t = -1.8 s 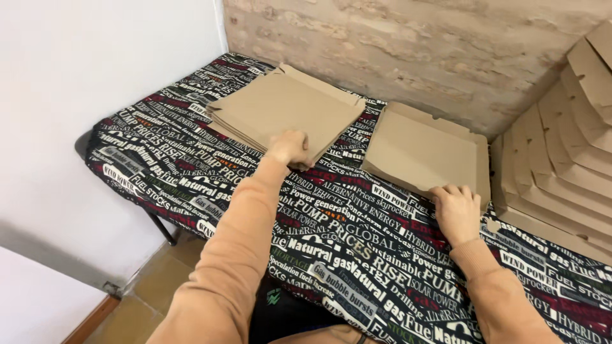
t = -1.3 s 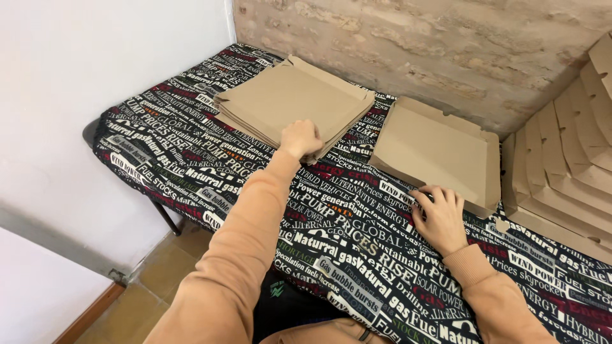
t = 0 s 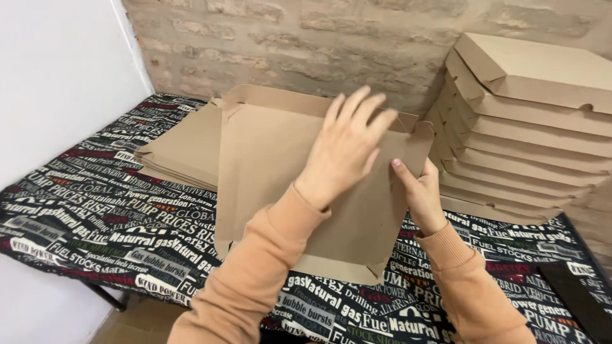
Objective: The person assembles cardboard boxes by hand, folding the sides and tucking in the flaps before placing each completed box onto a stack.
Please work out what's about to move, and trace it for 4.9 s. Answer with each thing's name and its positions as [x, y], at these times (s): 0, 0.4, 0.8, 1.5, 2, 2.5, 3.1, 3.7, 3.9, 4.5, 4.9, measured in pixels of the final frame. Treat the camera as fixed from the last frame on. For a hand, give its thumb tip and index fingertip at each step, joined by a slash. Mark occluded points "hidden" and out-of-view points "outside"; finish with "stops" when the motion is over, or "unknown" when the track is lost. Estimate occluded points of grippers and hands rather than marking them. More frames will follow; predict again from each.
brown cardboard box lid: [316, 186] [320, 196] [320, 197] [310, 194] [291, 151] [326, 183] [330, 184] [308, 184] [300, 174] [322, 176] [317, 187]
left hand: [373, 151]/[391, 114] [384, 136]/[394, 134] [396, 142]/[414, 138] [398, 161]/[411, 147] [236, 69]/[245, 60] [264, 116]/[283, 92] [381, 153]/[389, 149] [394, 165]/[397, 157] [355, 126]/[365, 111] [231, 102]/[235, 71] [355, 146]/[377, 140]
right hand: [393, 156]/[396, 158] [431, 145]/[426, 130] [451, 155]/[428, 138] [426, 164]/[433, 136] [399, 187]/[386, 168] [433, 154]/[431, 144] [447, 174]/[411, 141] [424, 172]/[427, 141] [388, 198]/[386, 178] [438, 153]/[443, 145] [427, 158]/[421, 146]

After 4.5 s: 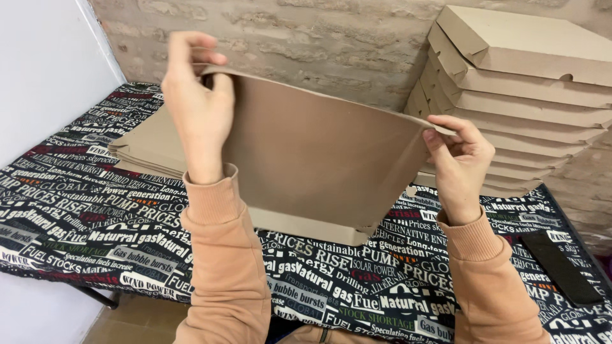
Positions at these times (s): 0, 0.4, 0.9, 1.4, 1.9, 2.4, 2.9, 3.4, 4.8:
brown cardboard box lid: [311, 158] [306, 169] [302, 169] [292, 168] [286, 129] [321, 167] [313, 170] [307, 169] [362, 121]
left hand: [209, 82]/[212, 47] [343, 125]/[365, 118] [383, 130]/[388, 129] [369, 139]/[386, 131] [196, 46]/[200, 37] [254, 108]/[296, 74] [383, 128]/[400, 135] [356, 128]/[372, 126] [288, 102]/[301, 83]
right hand: [426, 129]/[432, 120] [416, 135]/[410, 122] [442, 143]/[412, 121] [404, 153]/[412, 124] [398, 163]/[400, 134] [419, 134]/[413, 124] [440, 144]/[411, 124] [408, 147]/[412, 115] [446, 125]/[449, 110]

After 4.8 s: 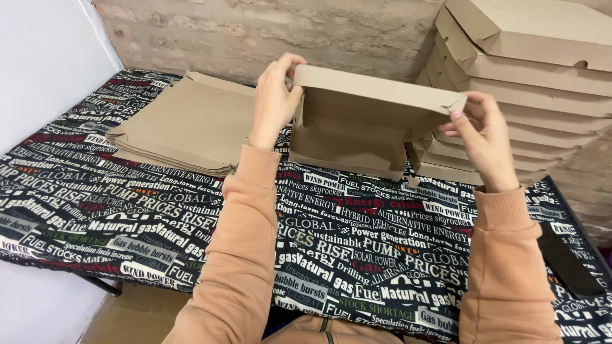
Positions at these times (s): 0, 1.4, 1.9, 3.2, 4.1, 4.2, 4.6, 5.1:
brown cardboard box lid: [368, 110] [345, 118] [345, 117] outside outside outside [608, 10] [608, 10]
brown cardboard box blank with notch: [191, 122] [191, 122] [191, 122] [191, 122] [191, 122] [191, 122] [191, 122] [154, 117]
left hand: [292, 90]/[305, 70] [303, 138]/[300, 131] [304, 136]/[296, 128] [372, 37]/[419, 3] [486, 45]/[530, 19] [502, 39]/outside [460, 55]/[504, 9] [247, 162]/[232, 155]
right hand: [455, 114]/[459, 99] [399, 154]/[395, 145] [397, 156]/[392, 151] [370, 172]/[368, 160] [370, 166]/[373, 159] [371, 165]/[373, 158] [369, 171]/[366, 164] [374, 167]/[372, 161]

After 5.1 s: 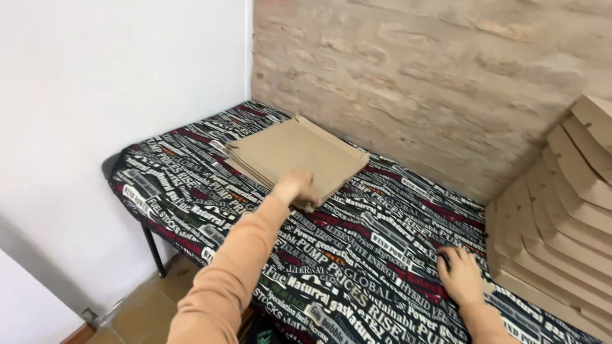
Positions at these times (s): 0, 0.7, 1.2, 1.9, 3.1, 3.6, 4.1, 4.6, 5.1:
brown cardboard box blank with notch: [298, 156] [302, 153] [369, 236] [386, 241] [374, 241] [374, 241] [384, 193] [407, 235] [399, 228]
left hand: [318, 206]/[307, 196] [331, 171]/[333, 182] outside/[406, 335] [490, 214]/[510, 216] [498, 268]/[511, 262] [495, 263]/[510, 254] [350, 114]/[350, 111] [416, 181]/[437, 178] [491, 226]/[508, 233]
right hand: [440, 258]/[438, 251] [437, 257]/[436, 246] [445, 252]/[449, 245] [530, 240]/[532, 219] [523, 264]/[503, 236] [501, 281]/[513, 231] [517, 260]/[543, 245] [524, 247]/[541, 256] [575, 273]/[537, 239]

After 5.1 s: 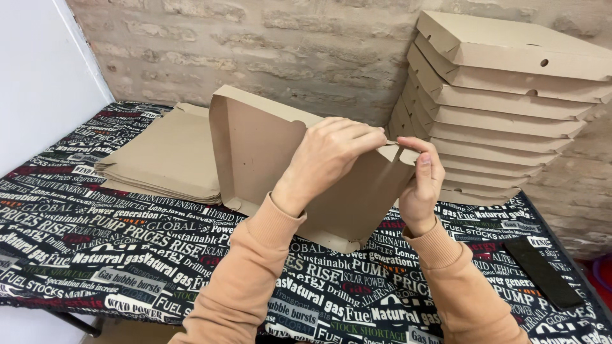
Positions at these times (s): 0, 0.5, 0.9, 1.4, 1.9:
brown cardboard box blank with notch: [306, 172] [297, 175] [289, 175] [296, 156] [307, 176]
left hand: [367, 140]/[380, 141] [376, 142]/[384, 148] [374, 161]/[387, 153] [273, 92]/[289, 79] [247, 108]/[259, 78]
right hand: [429, 153]/[402, 137] [400, 158]/[400, 116] [382, 163]/[401, 117] [387, 185]/[373, 145] [401, 147]/[403, 137]

